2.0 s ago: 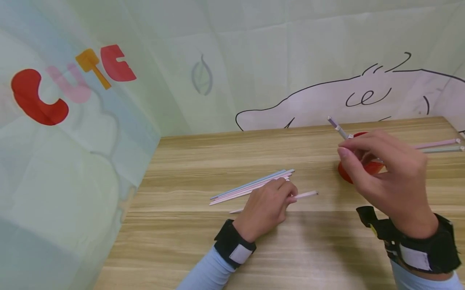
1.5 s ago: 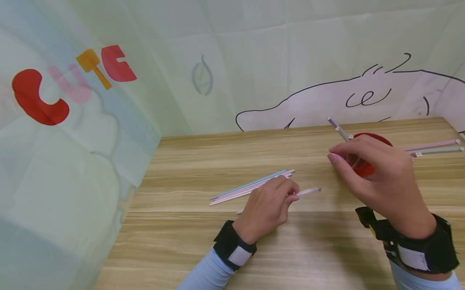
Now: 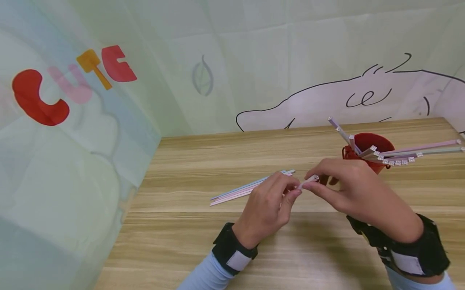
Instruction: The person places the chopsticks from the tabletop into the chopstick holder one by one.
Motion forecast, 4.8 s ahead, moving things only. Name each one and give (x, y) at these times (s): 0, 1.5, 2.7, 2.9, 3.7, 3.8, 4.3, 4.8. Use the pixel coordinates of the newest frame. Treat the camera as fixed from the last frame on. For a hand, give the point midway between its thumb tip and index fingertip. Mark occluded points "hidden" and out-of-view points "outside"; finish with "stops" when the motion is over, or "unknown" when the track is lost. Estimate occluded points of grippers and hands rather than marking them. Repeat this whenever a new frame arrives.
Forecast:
pale lilac chopstick: (291, 193) (357, 152) (372, 145) (373, 144) (408, 140) stops
light blue chopstick: (249, 184) (249, 184) (249, 184) (249, 184) (255, 198) (257, 198) stops
left hand: (290, 188) (281, 185) (266, 190) (263, 191) (262, 195) stops
right hand: (297, 185) (350, 138) (367, 126) (366, 123) (360, 127) (359, 128) (352, 134) (349, 136)

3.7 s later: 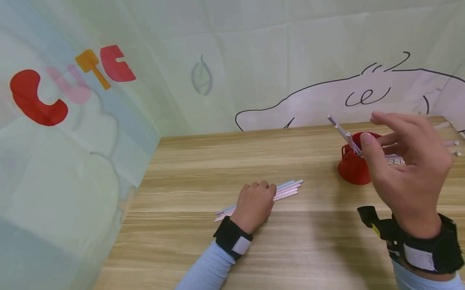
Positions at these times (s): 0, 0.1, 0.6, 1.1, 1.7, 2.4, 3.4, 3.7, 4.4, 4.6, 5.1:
cream chopstick: hidden hidden hidden (258, 198) (260, 200) (273, 189) (288, 186) (291, 185) (342, 157) (358, 153) (397, 136)
left hand: (262, 195) (262, 196) (259, 198) (260, 197) (267, 191) (276, 181) (286, 181) (287, 182) (284, 181) (283, 182) (281, 185)
right hand: (359, 125) (358, 126) (351, 132) (348, 135) (341, 139) (326, 149) (301, 177) (298, 180) (349, 138) (376, 127) (406, 125)

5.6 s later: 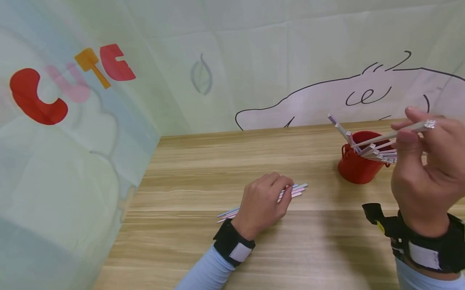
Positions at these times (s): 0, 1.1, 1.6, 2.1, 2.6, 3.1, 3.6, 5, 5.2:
cream chopstick: (389, 136) (407, 133) stops
cream chopstick: hidden hidden hidden hidden (260, 202) (260, 199) (269, 195) (288, 189) (288, 189)
left hand: (281, 186) (279, 187) (274, 191) (266, 198) (262, 196) (261, 193) (271, 186) (284, 183) (285, 183)
right hand: (394, 121) (373, 118) (360, 125) (348, 132) (341, 135) (340, 136) (334, 140) (299, 171) (301, 173)

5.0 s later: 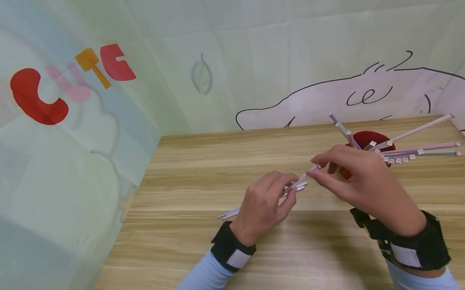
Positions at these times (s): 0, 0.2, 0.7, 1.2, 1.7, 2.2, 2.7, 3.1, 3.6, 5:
cream chopstick: (288, 189) (289, 189) (292, 187) (317, 169) (357, 155) (369, 149) (384, 142) (371, 139) (362, 142) (362, 142)
left hand: (285, 183) (286, 183) (289, 183) (288, 183) (284, 184) (282, 187) (281, 187) (281, 187) (281, 187) (263, 201)
right hand: (300, 171) (302, 173) (303, 176) (329, 148) (388, 126) unknown

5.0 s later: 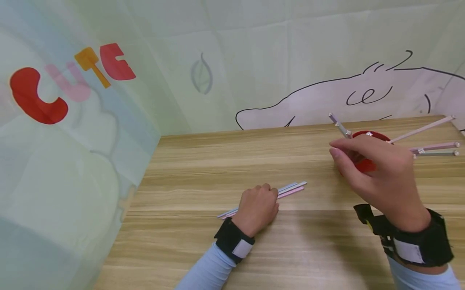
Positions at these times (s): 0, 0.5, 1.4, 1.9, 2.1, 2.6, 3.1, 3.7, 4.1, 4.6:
pink chopstick: (262, 202) (266, 208) (283, 207) (291, 200) (291, 200) (294, 191) (294, 190) (315, 168) (342, 153) (358, 144)
left hand: (263, 200) (263, 201) (281, 202) (286, 195) (286, 194) (287, 189) (288, 185) (289, 186) stops
right hand: (323, 152) (314, 157) (307, 162) (307, 161) (307, 161) (300, 171) (298, 177) (315, 159) (332, 139) (345, 136)

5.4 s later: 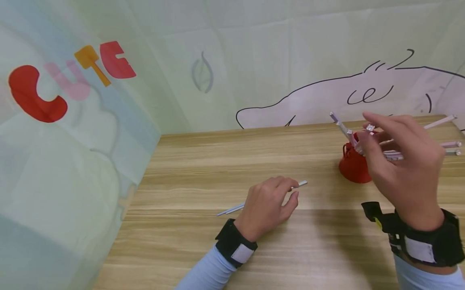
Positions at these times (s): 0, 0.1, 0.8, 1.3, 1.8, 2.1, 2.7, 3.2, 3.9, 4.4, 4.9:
pink chopstick: (364, 139) hidden hidden hidden hidden (360, 147) stops
pale green chopstick: (266, 198) (266, 198) (266, 198) (266, 198) (266, 198) (266, 197) (270, 207) (278, 213) (293, 195) (295, 189) (295, 189)
left hand: (286, 189) (286, 189) (282, 189) (273, 195) (271, 198) (269, 198) (267, 200) (273, 207) (288, 191) (286, 186) (288, 184)
right hand: (353, 124) (354, 124) (343, 132) (322, 149) (313, 156) (305, 160) (299, 164) (294, 168) (302, 162) (301, 168) (299, 175)

